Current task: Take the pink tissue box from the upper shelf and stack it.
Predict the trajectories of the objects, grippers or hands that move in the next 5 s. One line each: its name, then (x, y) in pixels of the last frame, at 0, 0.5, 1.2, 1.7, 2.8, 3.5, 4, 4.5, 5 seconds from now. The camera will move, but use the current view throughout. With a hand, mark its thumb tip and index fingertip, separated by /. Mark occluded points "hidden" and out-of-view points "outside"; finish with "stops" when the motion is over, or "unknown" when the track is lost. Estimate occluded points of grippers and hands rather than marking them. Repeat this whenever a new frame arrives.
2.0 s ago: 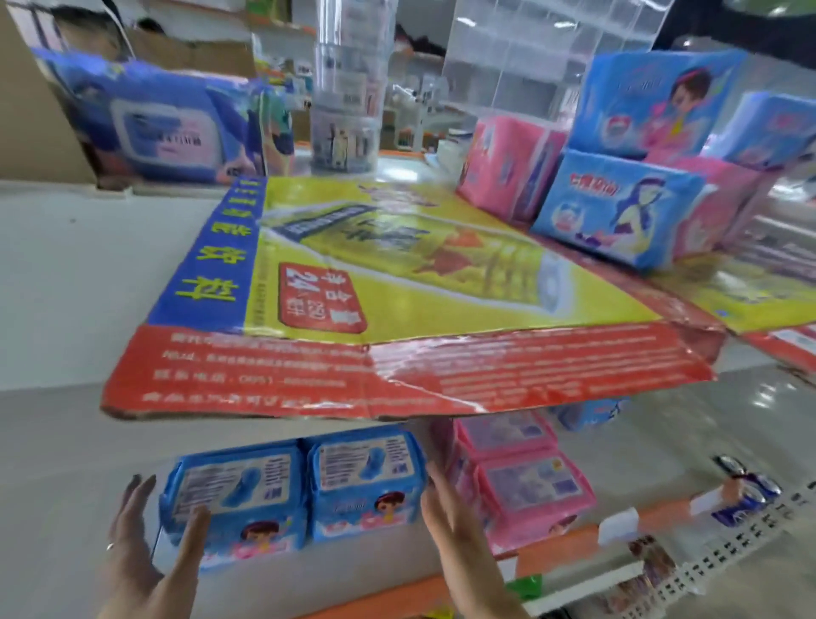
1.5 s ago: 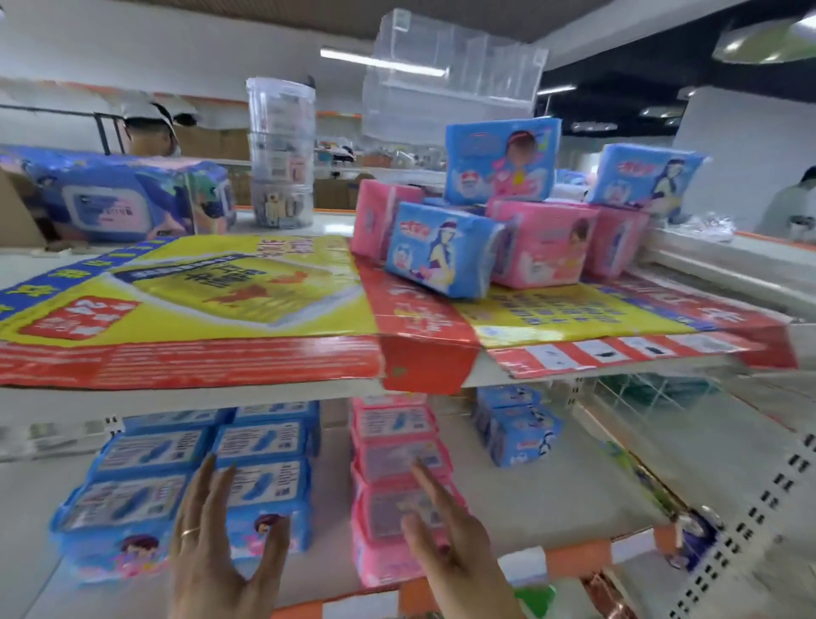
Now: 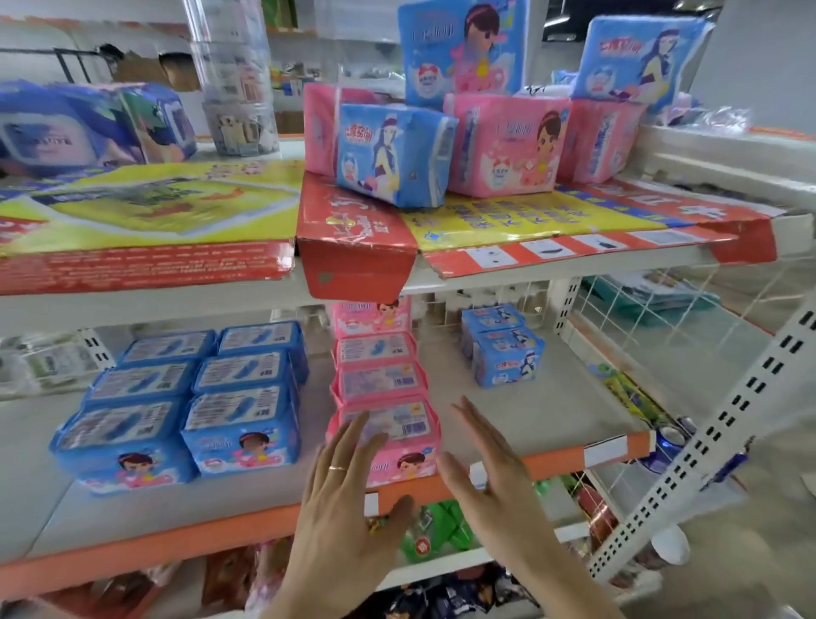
light blue tissue pack: (509, 356) (509, 356) (510, 356) (508, 356) (551, 345) stops
light blue tissue pack: (492, 320) (492, 320) (492, 320) (502, 319) (528, 316) stops
pink tissue pack: (370, 315) (370, 315) (370, 315) (370, 315) (370, 315) (372, 313) (400, 304) (470, 303) (457, 331)
left hand: (409, 504)/(393, 429) (473, 449)/(446, 403) (502, 397)/(477, 341) (499, 387)/(484, 344) (484, 344)/(451, 315) (352, 332)/(319, 313) (386, 320)/(388, 312) (465, 301)/(443, 292) (466, 333)/(454, 337)
right hand: (439, 455)/(448, 399) (496, 420)/(490, 376) (529, 372)/(540, 326) (528, 373)/(537, 318) (496, 348)/(504, 290) (393, 320)/(407, 301) (427, 303)/(428, 304) (498, 291)/(502, 309) (483, 323)/(490, 351)

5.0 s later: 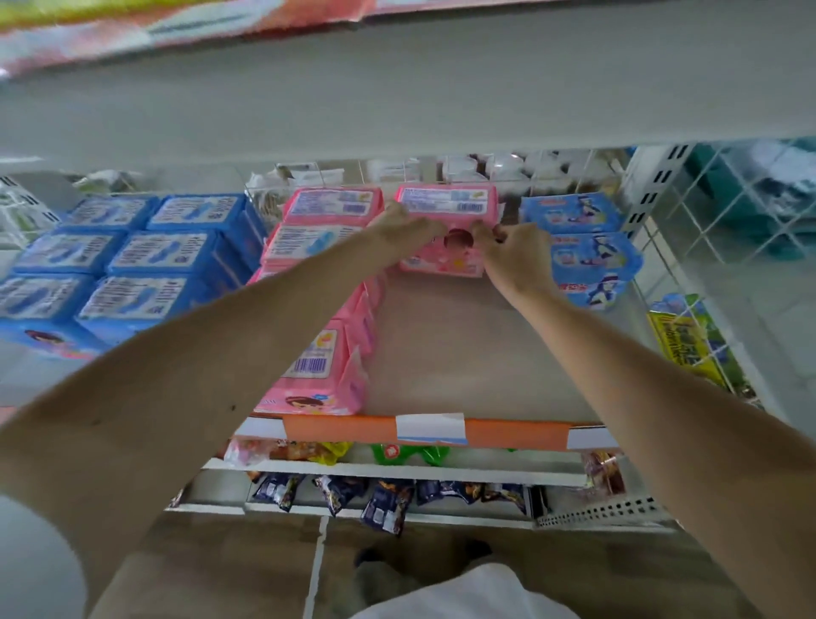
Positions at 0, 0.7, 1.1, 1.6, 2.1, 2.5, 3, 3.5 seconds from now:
left hand: (447, 234)/(434, 237) (465, 225)/(403, 214) (428, 227)/(403, 208) (364, 285)/(354, 212) (335, 337)/(337, 264) (377, 452)/(366, 337) outside/(185, 449) unknown
right hand: (478, 221)/(481, 264) (466, 211)/(471, 238) (476, 211)/(477, 231) (396, 253)/(427, 221) (401, 322)/(421, 249) (452, 413)/(478, 302) outside/(489, 470) unknown

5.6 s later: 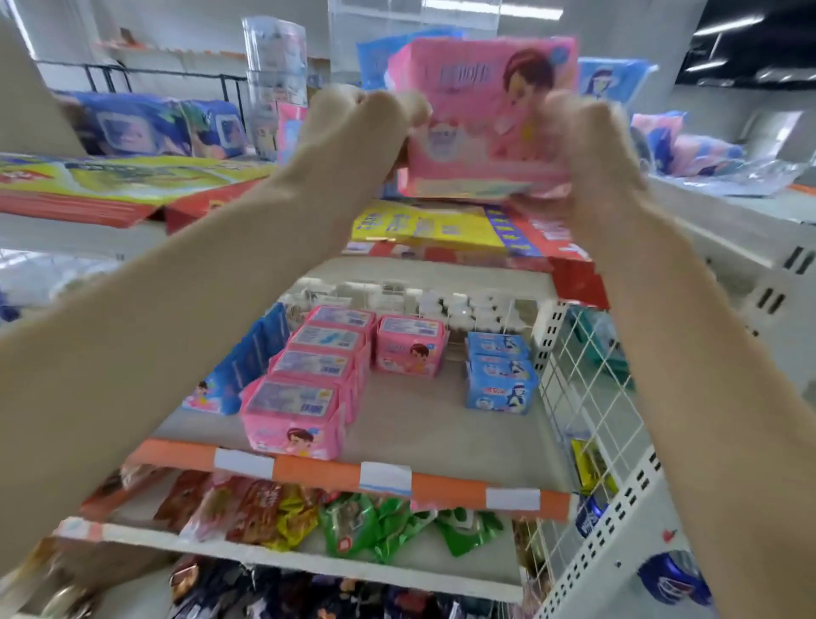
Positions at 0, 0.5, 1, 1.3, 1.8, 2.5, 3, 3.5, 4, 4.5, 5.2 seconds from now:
pink tissue pack: hidden (329, 298) (310, 493) (366, 476) (439, 446) (415, 385) (414, 373) (406, 363) (402, 357) (401, 360) (398, 366)

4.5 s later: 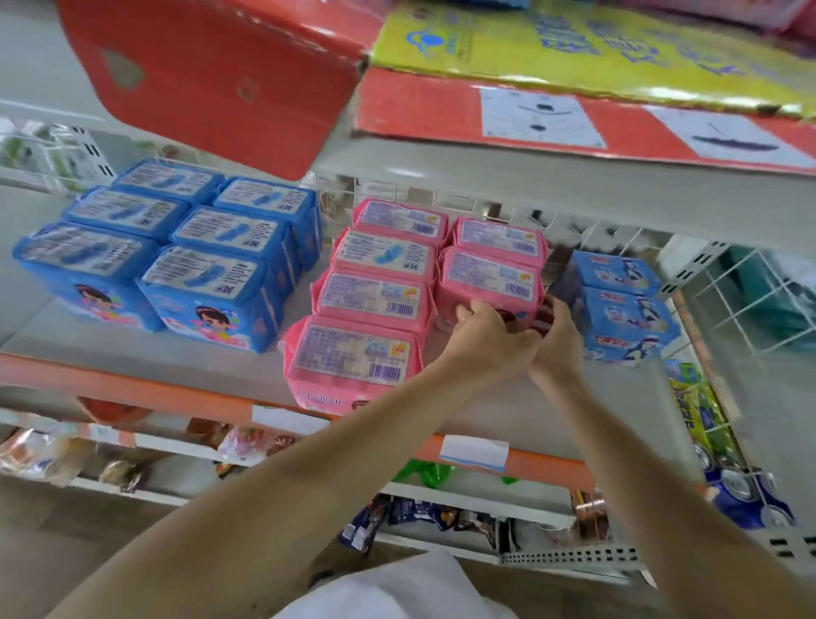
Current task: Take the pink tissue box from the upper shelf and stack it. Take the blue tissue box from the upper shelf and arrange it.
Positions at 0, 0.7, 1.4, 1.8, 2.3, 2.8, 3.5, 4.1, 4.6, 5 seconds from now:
left hand: (528, 333)/(478, 305) (473, 416)/(483, 347) outside/(533, 553) outside unknown
right hand: (510, 327)/(534, 300) (494, 391)/(534, 352) outside/(674, 546) outside unknown

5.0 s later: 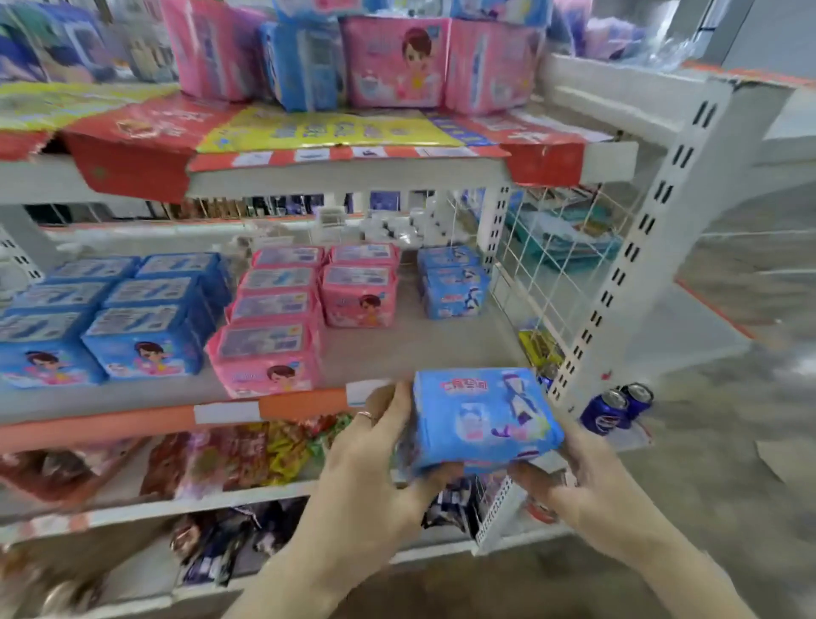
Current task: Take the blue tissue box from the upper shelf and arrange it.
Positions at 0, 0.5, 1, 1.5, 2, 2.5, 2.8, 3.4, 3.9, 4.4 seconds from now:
light blue tissue pack: (482, 419) (500, 435) (429, 372) (443, 339) (462, 305) (465, 303) (473, 302) stops
left hand: (455, 466)/(442, 377) (445, 470)/(441, 422) (411, 371)/(396, 372) (429, 357)/(419, 347) (449, 333)/(438, 314) (461, 332)/(431, 302) (463, 334)/(441, 302) (433, 256)/(426, 279) (448, 275)/(454, 284) (470, 325)/(448, 297)
right hand: (505, 467)/(496, 413) (534, 443)/(527, 391) (466, 394)/(460, 377) (462, 358)/(470, 354) (473, 324)/(481, 310) (474, 323)/(481, 306) (482, 322)/(489, 308) (480, 322)/(493, 304) (472, 328)/(511, 293) (470, 322)/(504, 296)

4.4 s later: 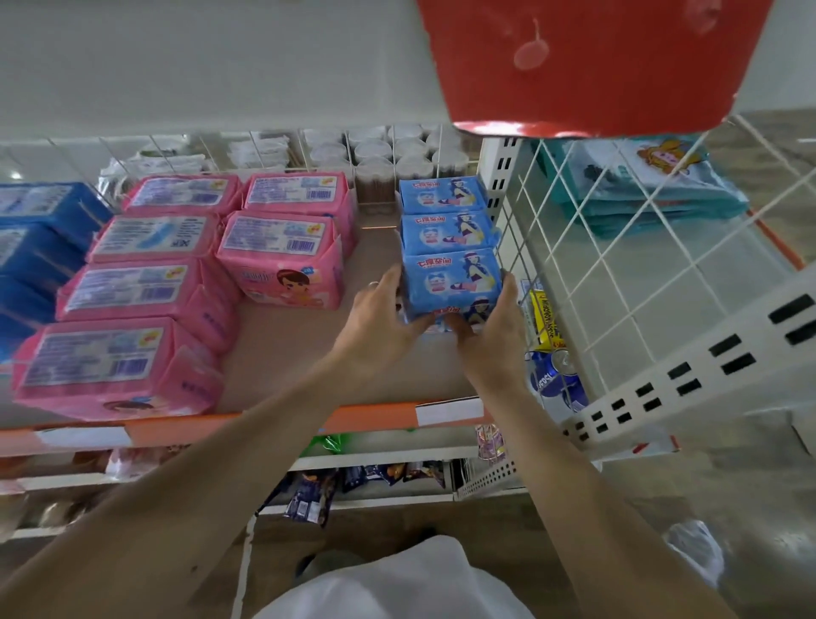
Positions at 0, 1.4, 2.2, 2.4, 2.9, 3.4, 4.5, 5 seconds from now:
light blue tissue pack: (450, 287) (414, 322) stops
left hand: (441, 320)/(414, 270) outside unknown
right hand: (444, 312)/(501, 271) (6, 615)/(157, 445) unknown

